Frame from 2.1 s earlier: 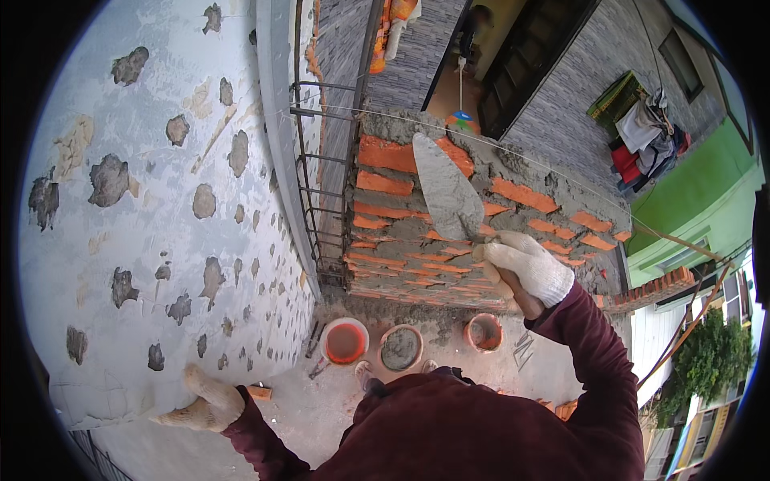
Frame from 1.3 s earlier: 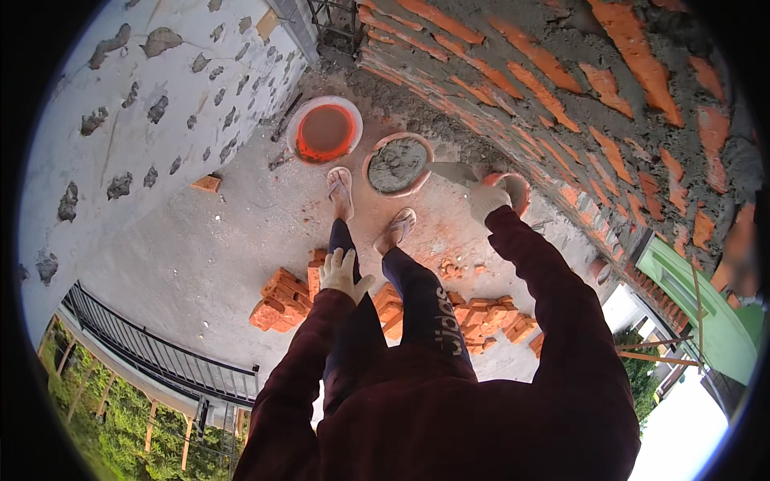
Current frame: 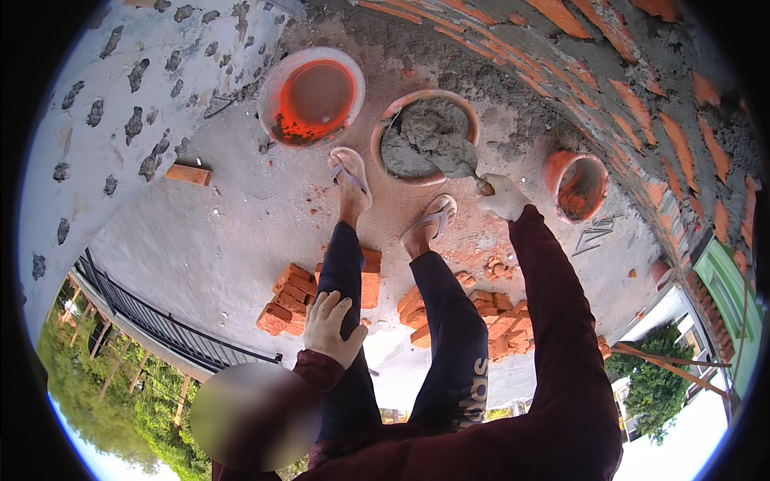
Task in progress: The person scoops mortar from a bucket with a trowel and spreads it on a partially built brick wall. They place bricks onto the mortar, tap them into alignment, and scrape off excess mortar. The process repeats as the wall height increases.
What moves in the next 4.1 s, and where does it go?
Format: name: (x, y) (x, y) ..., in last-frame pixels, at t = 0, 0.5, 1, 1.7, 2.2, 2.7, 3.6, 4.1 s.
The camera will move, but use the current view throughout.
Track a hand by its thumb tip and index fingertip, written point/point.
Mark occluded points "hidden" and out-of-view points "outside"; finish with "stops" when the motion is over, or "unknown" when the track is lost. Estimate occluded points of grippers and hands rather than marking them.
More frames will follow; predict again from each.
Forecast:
steel trowel with wooden handle: (457, 164) (624, 443) hidden hidden hidden hidden hidden (668, 356)
left hand: (361, 328)/(347, 300) (349, 300)/(324, 273) (244, 248)/(230, 214) (259, 187)/(261, 178) (264, 159)/(268, 148) (254, 129)/(261, 129) (155, 338)/(262, 241) unknown
right hand: (480, 202)/(484, 193) outside/(616, 461) unknown

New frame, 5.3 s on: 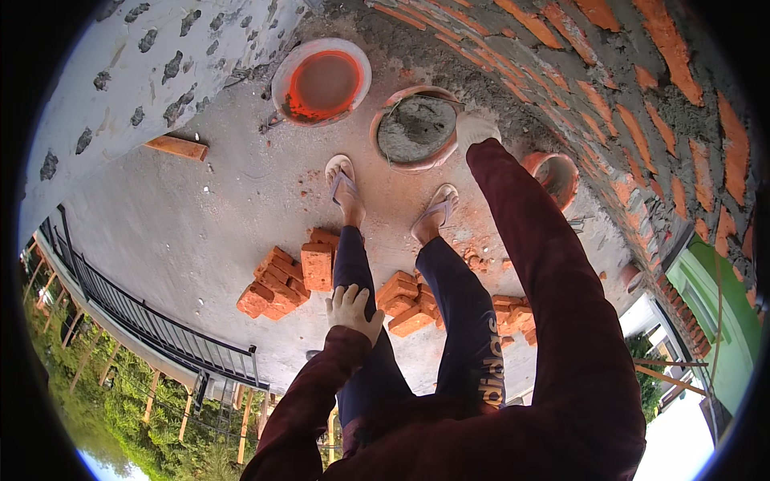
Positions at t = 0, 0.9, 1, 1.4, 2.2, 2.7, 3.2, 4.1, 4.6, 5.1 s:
steel trowel with wooden handle: (461, 111) (427, 136) (426, 139) (464, 152) hidden hidden hidden hidden hidden (669, 234)
left hand: (379, 314)/(364, 291) (367, 313)/(357, 292) (366, 315)/(358, 294) (369, 297)/(358, 274) unknown
right hand: (464, 132)/(470, 128) (431, 168)/(437, 167) (437, 174)/(442, 171) (485, 193)/(494, 187) unknown

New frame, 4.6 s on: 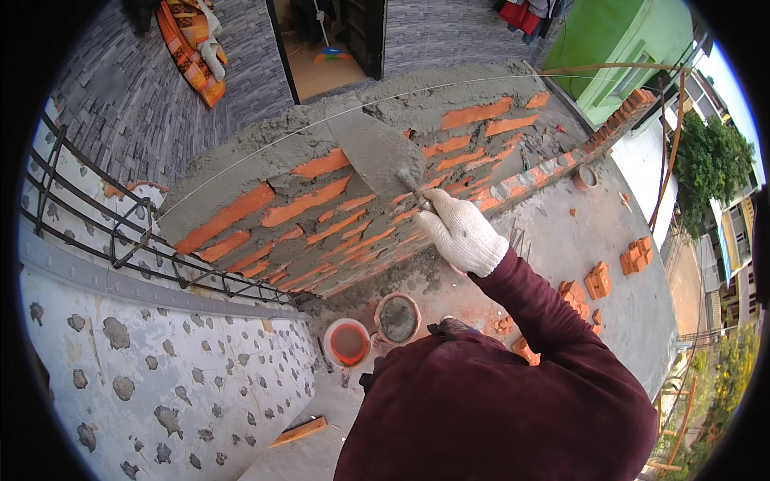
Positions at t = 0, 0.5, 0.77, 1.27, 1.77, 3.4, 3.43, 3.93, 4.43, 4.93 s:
steel trowel with wooden handle: (385, 159) (448, 244) (420, 251) (433, 294) (444, 282) (604, 167) (599, 165) (556, 189) (560, 200) (550, 197)
red clay brick: (423, 465) (423, 465) (423, 465) (423, 465) (414, 455) (568, 221) (572, 191) (504, 46) (514, 63) (518, 67)
left hand: (206, 429)/(175, 452) (371, 430)/(348, 434) (486, 419)/(474, 420) (451, 414)/(447, 433) (420, 467)/(422, 466) (570, 282)/(524, 167) (575, 258)/(535, 132) (516, 73)/(500, 18) (524, 89)/(510, 38) (530, 98)/(509, 44)
right hand: (422, 217)/(430, 205) (479, 271)/(474, 258) (450, 274)/(450, 265) (466, 295)/(463, 289) (474, 292)/(470, 287) (583, 212)/(572, 210) (580, 206)/(571, 204) (549, 215)/(546, 219) (551, 222)/(548, 226) (545, 220)/(543, 225)

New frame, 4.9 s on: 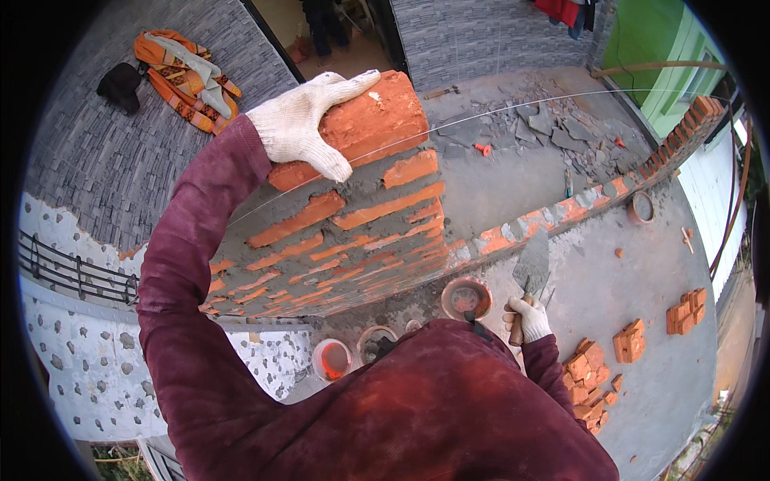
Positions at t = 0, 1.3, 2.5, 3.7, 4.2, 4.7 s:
steel trowel with wooden handle: (532, 267) (348, 49) (312, 88) (288, 70) (336, 82) (322, 38)
red clay brick: (353, 129) (358, 127) (352, 138) (345, 135) stops
left hand: (348, 190)/(369, 78) (322, 165)/(319, 95) (311, 181)/(299, 120) (308, 182)/(290, 146) (307, 180)/(296, 136) (303, 184)/(295, 138)
right hand: (514, 299)/(514, 302) (400, 94)/(412, 70) (358, 108)/(366, 80) (308, 92)/(340, 66) (412, 105)/(407, 91) (375, 73)/(381, 49)

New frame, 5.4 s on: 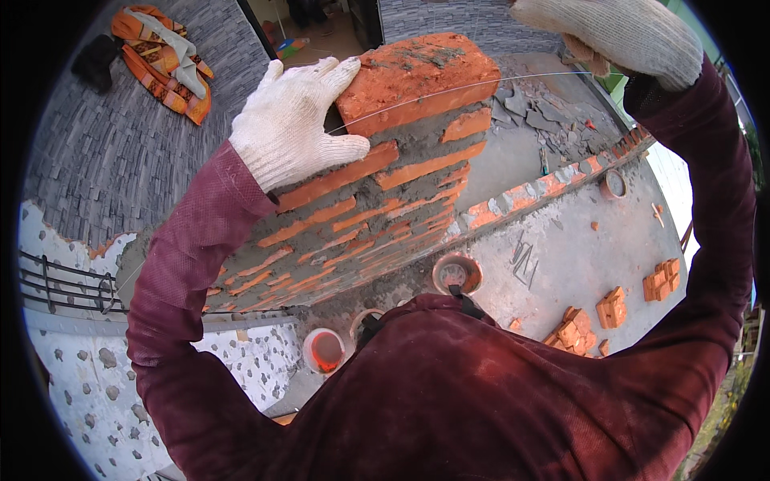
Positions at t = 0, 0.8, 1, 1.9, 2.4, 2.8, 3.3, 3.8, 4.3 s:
steel trowel with wooden handle: hidden hidden (396, 18) outside (391, 16) (391, 9) (420, 26) (454, 158) (402, 80)
red clay brick: (415, 82) (419, 84) (410, 86) (370, 109) (383, 98) (397, 90) (401, 93) (417, 85) (417, 85)
left hand: (352, 140)/(348, 60) (350, 136)/(351, 63) (340, 137)/(346, 62) (344, 140)/(328, 87) (343, 150)/(344, 102) (347, 140)/(351, 92) (340, 132)/(346, 89) (477, 72)/(420, 55) (502, 85)/(393, 68)
right hand: (511, 6)/outside (500, 26)/(494, 11) (500, 27)/(493, 16) outside (471, 12)/outside (501, 18)/outside (542, 40)/(489, 5) (538, 195)/(518, 169) (459, 122)/(443, 106)

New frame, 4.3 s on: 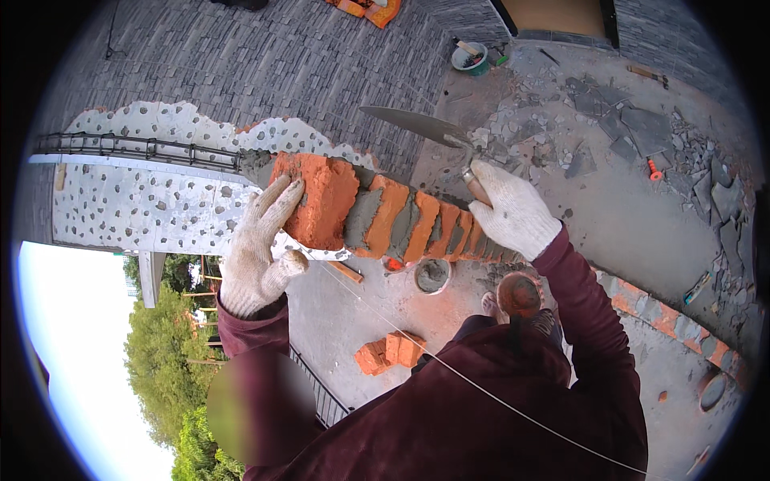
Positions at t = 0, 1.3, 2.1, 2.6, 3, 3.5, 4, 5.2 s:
steel trowel with wooden handle: (427, 127) (470, 190) (387, 171) (432, 165) (561, 241) (231, 216) (258, 241) (450, 349)
left hand: (308, 263)/(288, 186) (321, 276)/(286, 192) (318, 275)/(289, 185) (312, 275)/(294, 189) (192, 275)/(223, 190) (329, 303)/(343, 290) (435, 424)/(436, 418) (415, 357)/(423, 352)
right hand: (478, 206)/(476, 176) (510, 266)/(512, 227) (443, 237)/(442, 200) (508, 267)/(486, 212) (584, 329)/(587, 293) (311, 336)/(267, 280) (330, 304)/(327, 272) (443, 374)/(447, 370)

